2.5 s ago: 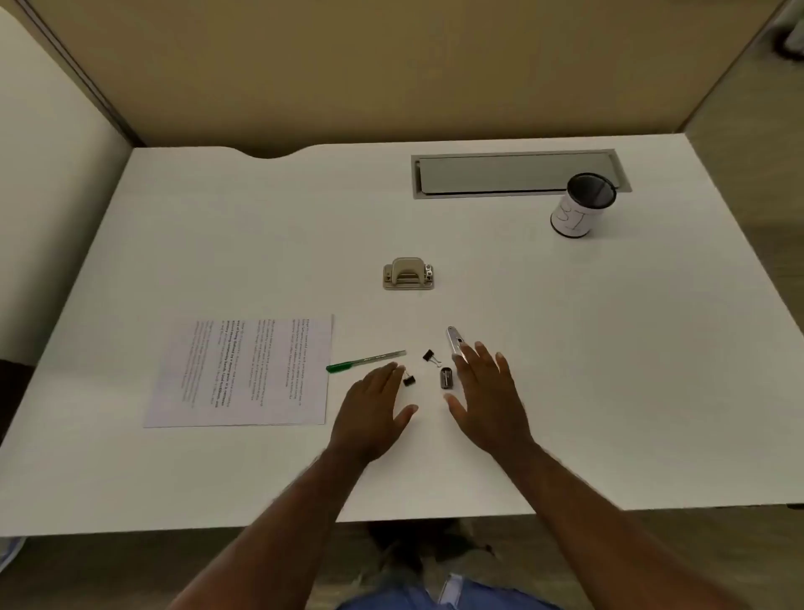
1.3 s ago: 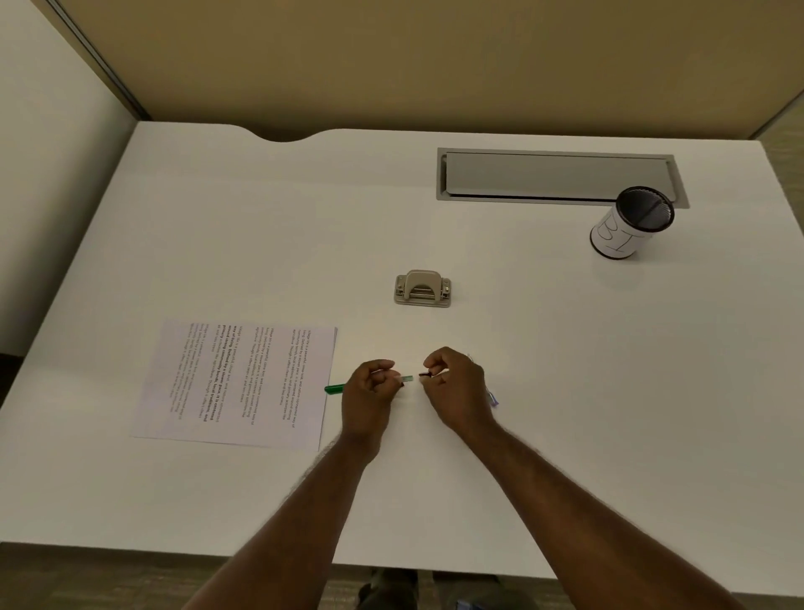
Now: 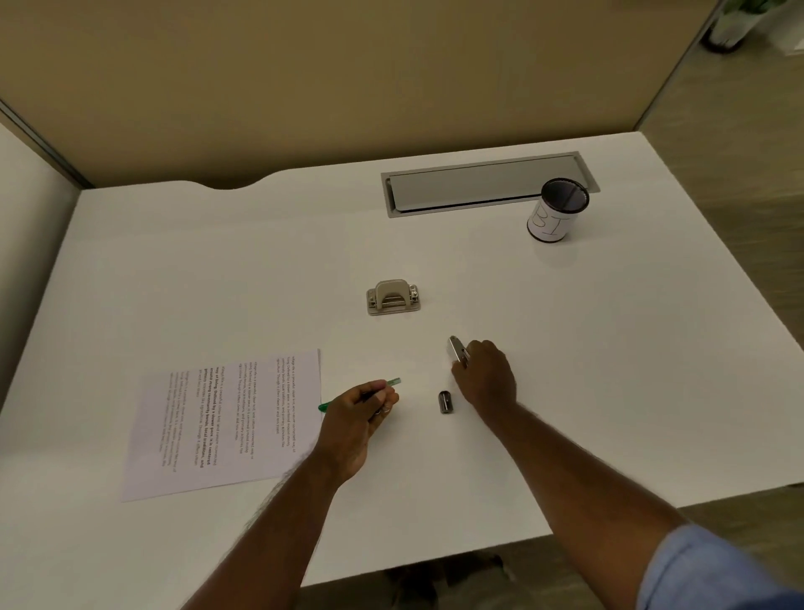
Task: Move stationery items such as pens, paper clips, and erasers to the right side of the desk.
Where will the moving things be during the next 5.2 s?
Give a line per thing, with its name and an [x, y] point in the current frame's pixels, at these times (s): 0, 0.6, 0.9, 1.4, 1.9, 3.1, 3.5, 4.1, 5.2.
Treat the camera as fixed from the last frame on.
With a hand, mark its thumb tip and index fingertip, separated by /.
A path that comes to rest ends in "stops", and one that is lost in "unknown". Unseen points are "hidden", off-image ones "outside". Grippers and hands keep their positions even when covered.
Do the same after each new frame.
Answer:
green pen: [359, 394] [359, 394] [359, 394] [359, 394] [359, 394] [359, 394] [353, 397] [442, 337] [679, 298]
small black binder clip: [382, 405] [524, 355] [608, 331] [653, 295] [663, 282] stops
small silver stapler: [460, 353] [597, 336] [678, 319] [707, 287] [697, 278] [697, 285] stops
dark pencil sharpener: [445, 401] [445, 401] [445, 401] [445, 401] [445, 401] [445, 401] [445, 401] [445, 401] [690, 307]
left hand: [384, 392]/[388, 384] [537, 353]/[541, 345] [618, 329]/[619, 320] [671, 294]/[670, 289] [671, 286]/[664, 264] [405, 413]/[416, 397] [349, 446]/[352, 430] [392, 416]/[375, 371] [590, 347]/[571, 301]
right hand: [465, 361]/[473, 363] [595, 344]/[601, 347] [669, 329]/[677, 331] [698, 295]/[707, 295] [692, 285]/[701, 284] [450, 384]/[445, 367] [361, 393]/[355, 373] [462, 363]/[447, 342] [693, 301]/[697, 307]

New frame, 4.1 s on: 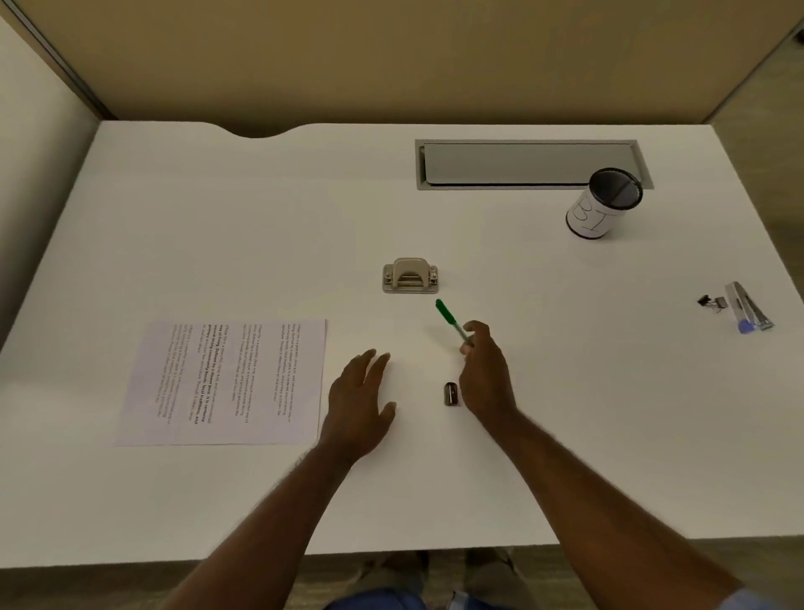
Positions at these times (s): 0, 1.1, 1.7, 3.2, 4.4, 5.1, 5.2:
green pen: [457, 326] [727, 318] [730, 298] [744, 303] hidden hidden [756, 304]
small black binder clip: [705, 301] [705, 301] [705, 301] [705, 301] [724, 299] [730, 305] [731, 306]
small silver stapler: [746, 307] [746, 307] [746, 307] [746, 307] [774, 311] [787, 288] [792, 290]
dark pencil sharpener: [450, 394] [738, 330] [745, 310] [764, 316] stops
left hand: [394, 401]/[382, 352] [616, 359]/[604, 306] [643, 357]/[619, 306] [637, 361]/[618, 308] [670, 352]/[655, 296] [672, 339]/[648, 288] [673, 338]/[648, 286]
right hand: [475, 357]/[461, 333] [740, 325]/[743, 332] [730, 314]/[753, 295] [762, 327]/[765, 333] [707, 304]/[703, 286] [732, 307]/[730, 289] [733, 305]/[741, 280]

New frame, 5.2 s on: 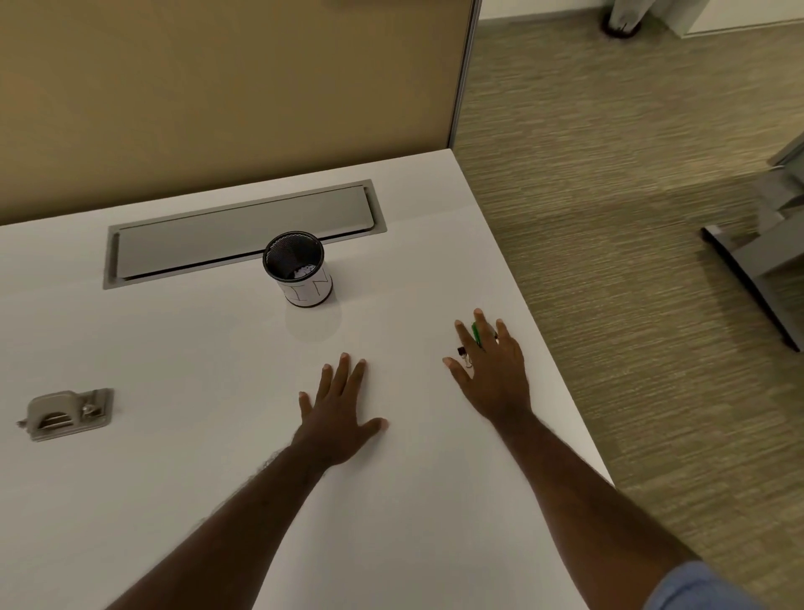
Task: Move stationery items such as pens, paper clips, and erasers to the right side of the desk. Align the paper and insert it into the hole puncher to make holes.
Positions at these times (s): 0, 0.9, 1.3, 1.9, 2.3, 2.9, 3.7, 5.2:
left hand: [384, 417]/[358, 357] [107, 548]/[57, 481] outside outside outside outside outside outside
right hand: [452, 357]/[462, 324] [228, 486]/[245, 436] outside outside outside outside outside [20, 556]/[15, 582]

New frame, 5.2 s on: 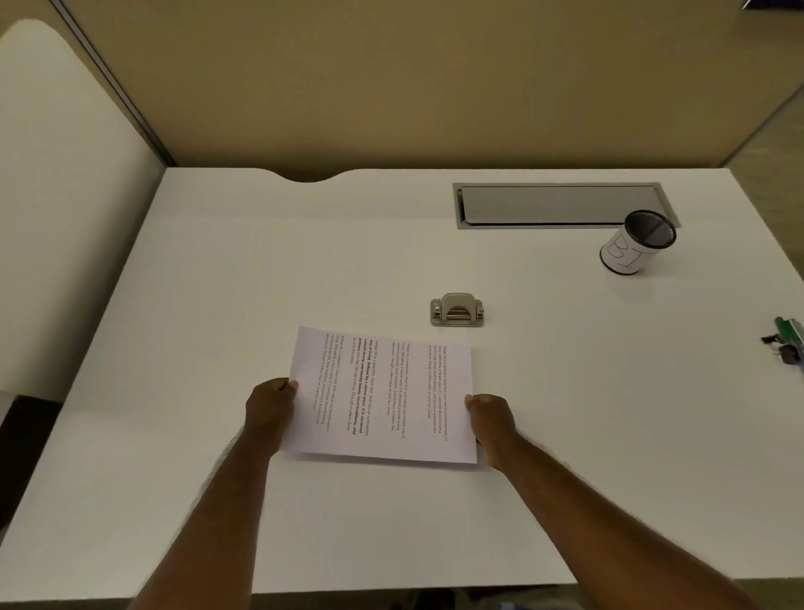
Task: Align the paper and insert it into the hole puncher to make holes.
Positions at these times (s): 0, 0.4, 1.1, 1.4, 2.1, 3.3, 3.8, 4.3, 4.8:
printed paper sheets: [382, 396] [442, 382] [457, 374] stops
left hand: [289, 385]/[287, 400] [352, 371]/[354, 383] [369, 370]/[373, 380] [373, 369]/[376, 379] stops
right hand: [469, 395]/[462, 412] [525, 383]/[516, 391] [539, 369]/[530, 383] [540, 367]/[532, 382] [543, 364]/[536, 377] [532, 335]/[538, 335] [451, 295]/[448, 291] [452, 298]/[450, 295] [476, 319]/[481, 297]

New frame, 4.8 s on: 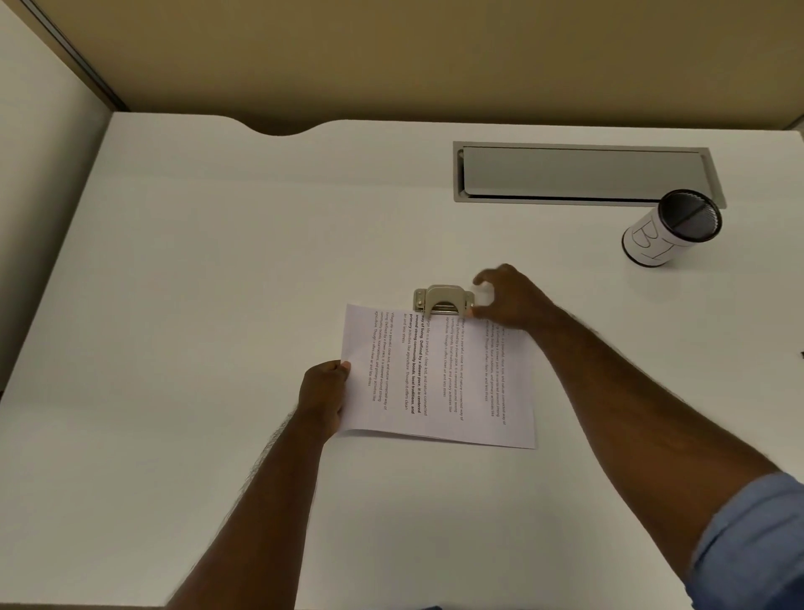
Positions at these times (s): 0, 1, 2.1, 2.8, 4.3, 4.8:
left hand: [346, 366]/[347, 374] [346, 367]/[355, 371] [342, 358]/[350, 369] [344, 356]/[343, 366] [405, 386]/[348, 330] [418, 431]/[364, 335]
right hand: [464, 318]/[474, 290] [487, 312]/[496, 319] [482, 307]/[472, 283] [483, 303]/[479, 281] [421, 258]/[428, 244] [421, 266]/[426, 243]

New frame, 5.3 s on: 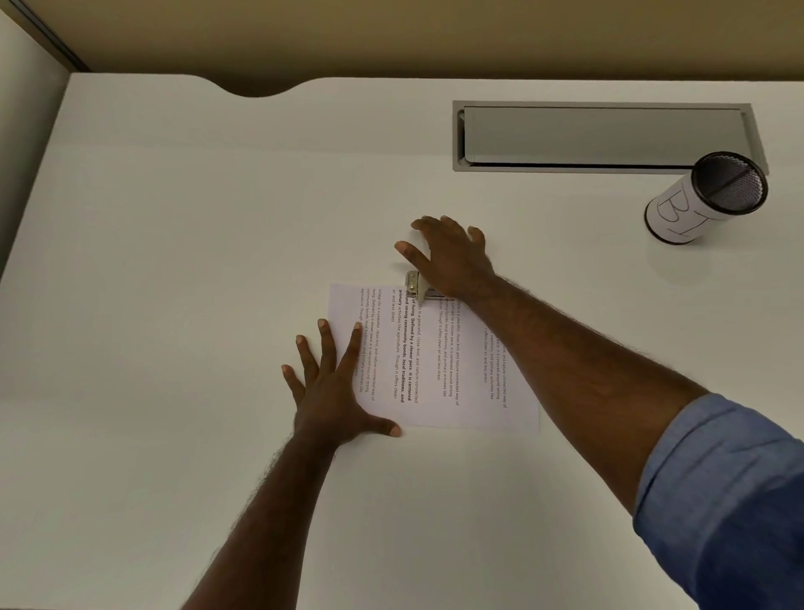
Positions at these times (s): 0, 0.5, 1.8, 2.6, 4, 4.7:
printed paper sheets: [431, 357] [431, 357] [431, 357] [431, 357] [435, 357] [433, 374]
left hand: [407, 429]/[353, 326] [410, 418]/[353, 324] [411, 414]/[353, 322] [409, 420]/[352, 323] [383, 336]/[375, 274] [344, 336]/[342, 326]
right hand: [403, 243]/[417, 224] [393, 234]/[418, 214] [392, 247]/[417, 199] [457, 208]/[471, 199] [516, 353]/[527, 345] [520, 365]/[528, 357]

